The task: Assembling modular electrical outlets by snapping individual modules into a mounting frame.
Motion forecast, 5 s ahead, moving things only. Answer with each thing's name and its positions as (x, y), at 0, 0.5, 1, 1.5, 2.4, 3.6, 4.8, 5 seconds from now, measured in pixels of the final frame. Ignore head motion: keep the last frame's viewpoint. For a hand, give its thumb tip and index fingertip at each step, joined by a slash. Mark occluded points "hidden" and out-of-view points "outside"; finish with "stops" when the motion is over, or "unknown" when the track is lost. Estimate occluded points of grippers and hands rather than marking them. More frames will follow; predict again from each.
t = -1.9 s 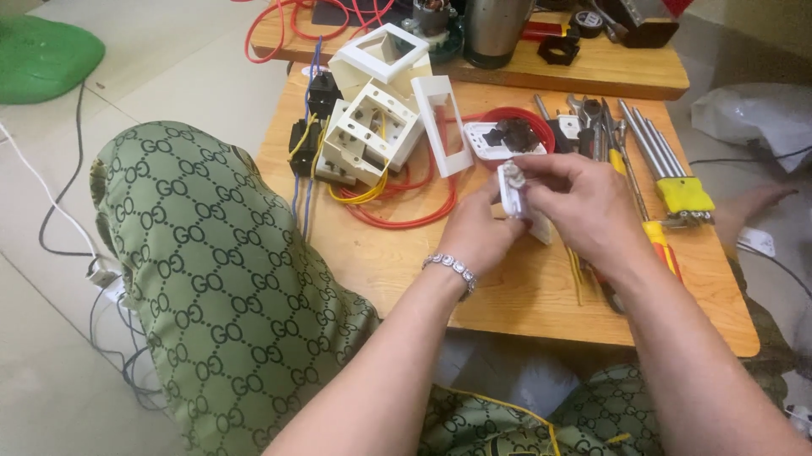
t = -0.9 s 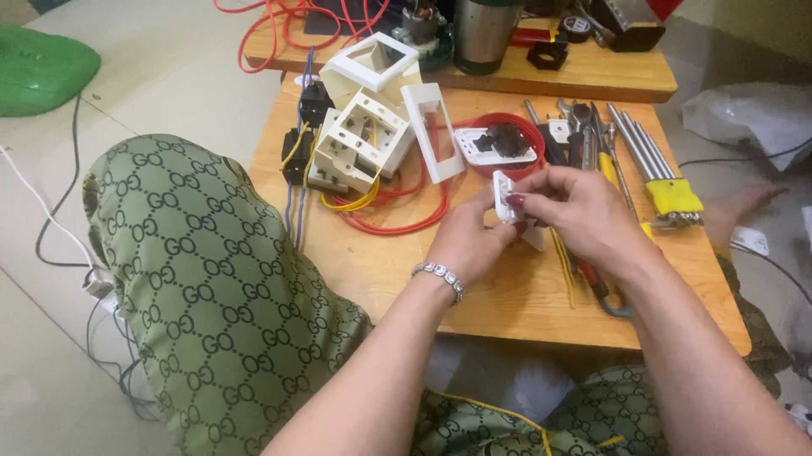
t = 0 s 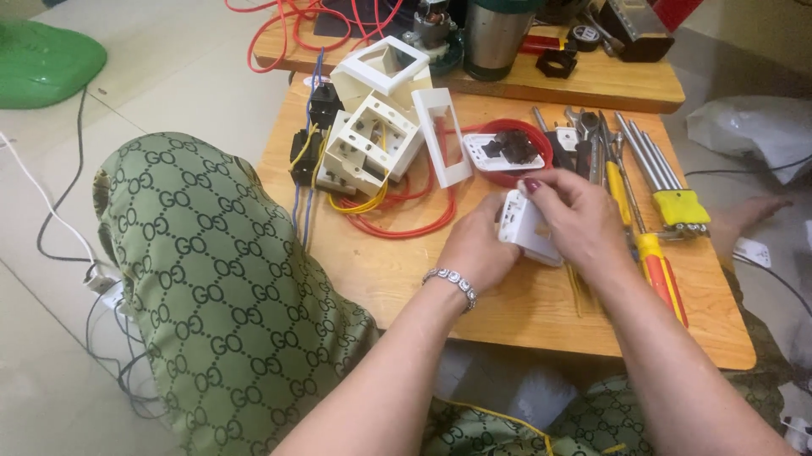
white outlet mounting plate with small rectangular opening: (528, 227) (525, 219) (539, 214) (526, 258) (517, 233) (511, 216) (510, 194) (511, 195)
small white cleaning wad: (523, 185) hidden hidden hidden hidden (525, 174) (523, 167) (524, 167)
left hand: (518, 251)/(511, 203) (516, 230)/(516, 207) (537, 232)/(530, 205) (541, 246)/(528, 218) (510, 195)/(506, 190) (510, 177)/(510, 179) (509, 181)/(511, 162) (513, 179)/(513, 161)
right hand: (531, 189)/(523, 182) (552, 196)/(542, 187) (575, 185)/(567, 181) (517, 203)/(506, 192) (527, 196)/(529, 183) (532, 175)/(533, 179) stops

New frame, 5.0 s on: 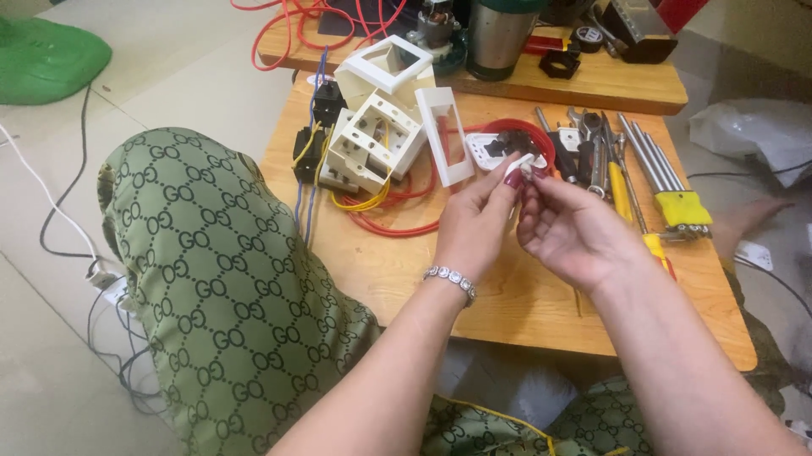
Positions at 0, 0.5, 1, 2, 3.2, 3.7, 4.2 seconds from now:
white outlet mounting plate with small rectangular opening: (514, 193) (510, 211) (513, 225) (521, 230) (513, 225) (519, 220) (521, 213)
left hand: (516, 177)/(516, 159) (505, 167)/(502, 174) (507, 188)/(515, 208) (514, 186)/(520, 205) (499, 180)/(512, 195) (500, 167)/(509, 175) (499, 162)/(513, 169)
right hand: (539, 177)/(537, 183) (539, 186)/(537, 167) (528, 188)/(527, 179) (548, 180)/(550, 177) (538, 184)/(538, 165) stops

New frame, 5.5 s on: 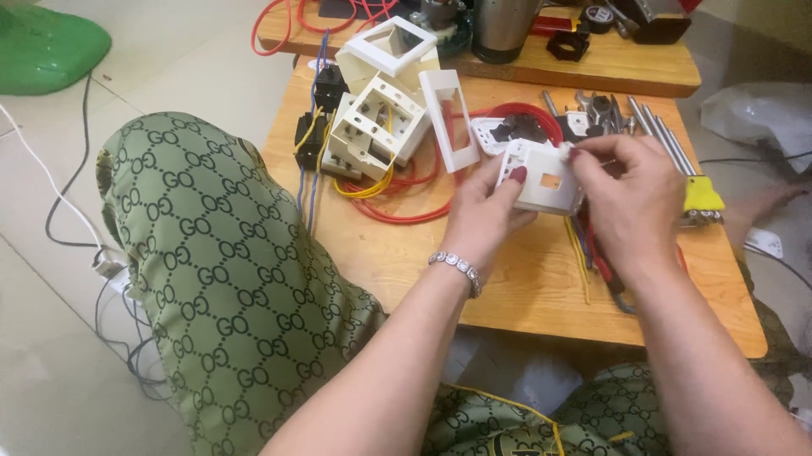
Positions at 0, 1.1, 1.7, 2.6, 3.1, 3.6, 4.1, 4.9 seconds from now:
white outlet mounting plate with small rectangular opening: (540, 179) (521, 164) (523, 159) (538, 161) (534, 165) stops
small white cleaning wad: (566, 149) (564, 159) (569, 154) (578, 160) (576, 157) (571, 167) (571, 160) (573, 158)
left hand: (520, 176)/(522, 152) (490, 163)/(490, 144) (494, 161)/(495, 138) (513, 164)/(512, 139) (509, 166)/(516, 149) (506, 163)/(505, 140) stops
right hand: (578, 158)/(576, 155) (565, 171)/(567, 171) (578, 165)/(578, 157) (593, 163)/(590, 168) (584, 172)/(587, 157) (585, 172)/(578, 167) (576, 173)/(580, 154) (583, 169)/(580, 162)

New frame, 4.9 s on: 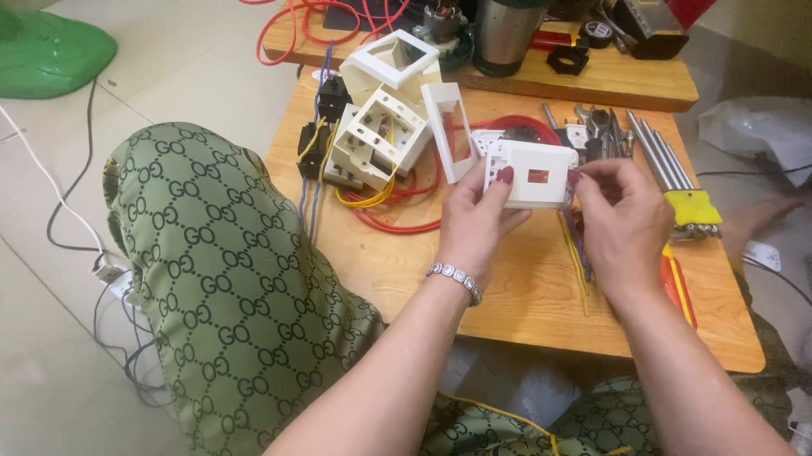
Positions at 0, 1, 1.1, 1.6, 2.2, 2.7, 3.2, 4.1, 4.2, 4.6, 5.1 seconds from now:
white outlet mounting plate with small rectangular opening: (532, 175) (533, 170) (530, 169) (527, 171) (530, 172) (518, 180) (518, 170) (513, 169) (513, 168) stops
small white cleaning wad: (574, 171) (575, 171) (568, 178) (567, 187) (572, 170) (513, 168) hidden hidden hidden hidden hidden
left hand: (506, 178)/(510, 156) (506, 174)/(507, 151) (503, 173)/(501, 149) (505, 170)/(506, 154) (500, 171)/(504, 151) (492, 162)/(495, 163) (497, 169)/(511, 169) (492, 169)/(507, 179) (482, 164)/(501, 185) (495, 168)/(509, 181) (469, 151)/(480, 157)
right hand: (584, 183)/(581, 175) (587, 174)/(588, 172) (581, 179)/(581, 178) (578, 185)/(577, 186) (585, 178)/(584, 176) (528, 179)/(529, 166) (513, 179)/(506, 171) (508, 184)/(508, 183) (505, 190)/(504, 187) (513, 187)/(513, 181) (511, 189)/(513, 189)

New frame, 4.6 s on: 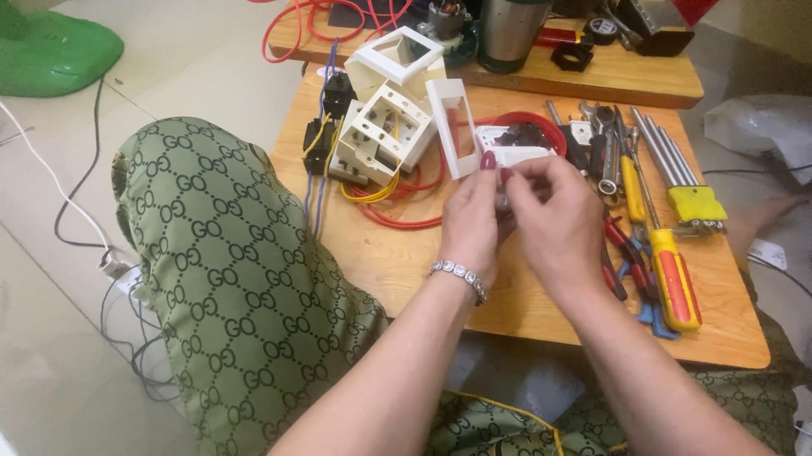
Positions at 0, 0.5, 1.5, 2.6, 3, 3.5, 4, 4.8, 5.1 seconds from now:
white outlet mounting plate with small rectangular opening: (518, 165) (517, 160) (500, 165) (527, 166) (527, 167) (537, 169) (524, 167) (534, 169) (537, 172)
small white cleaning wad: hidden hidden hidden (573, 150) (572, 154) (583, 151) (572, 158) (595, 148) (591, 148)
left hand: (495, 165)/(509, 178) (469, 148)/(481, 155) (468, 163)/(455, 158) (491, 164)/(498, 146) (491, 163)/(496, 144) (506, 166)/(512, 136) (494, 166)/(497, 141) (499, 167)/(504, 145) (504, 169)/(509, 143)
right hand: (512, 184)/(512, 178) (510, 186)/(512, 186) (553, 175)/(552, 176) (583, 154)/(585, 156) (579, 161)/(581, 157) (593, 163)/(592, 160) (581, 169)/(588, 168) (605, 156)/(602, 156) (598, 159)/(598, 159)

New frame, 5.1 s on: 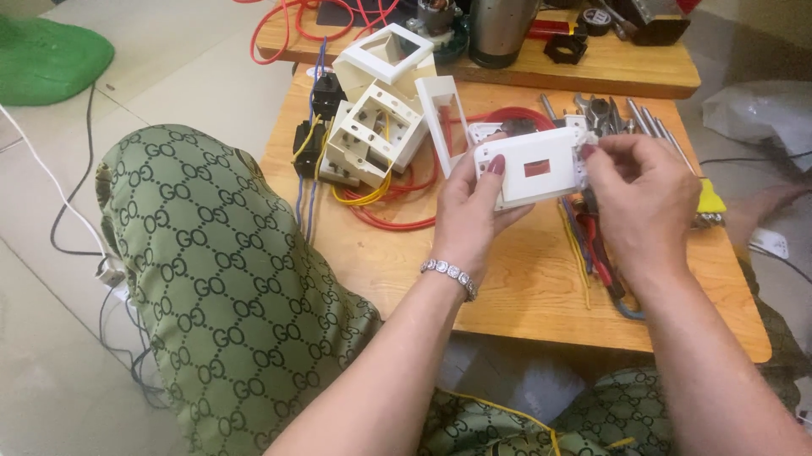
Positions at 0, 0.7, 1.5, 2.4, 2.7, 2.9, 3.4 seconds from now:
white outlet mounting plate with small rectangular opening: (532, 167) (534, 173) (524, 180) (524, 183) (531, 184) (531, 184) (520, 187)
small white cleaning wad: (587, 142) (579, 163) (569, 171) (560, 191) (562, 194) (563, 195) hidden
left hand: (498, 165)/(503, 138) (505, 166)/(515, 138) (496, 173)/(503, 147) (502, 167)/(500, 148) (511, 168)/(512, 146) (514, 169)/(515, 147) (502, 164)/(495, 152)
right hand: (594, 153)/(594, 153) (588, 172)/(591, 166) (573, 175)/(589, 174) (570, 189)/(572, 188) (573, 191)/(572, 194) (574, 190)/(571, 196) (560, 194)/(558, 186)

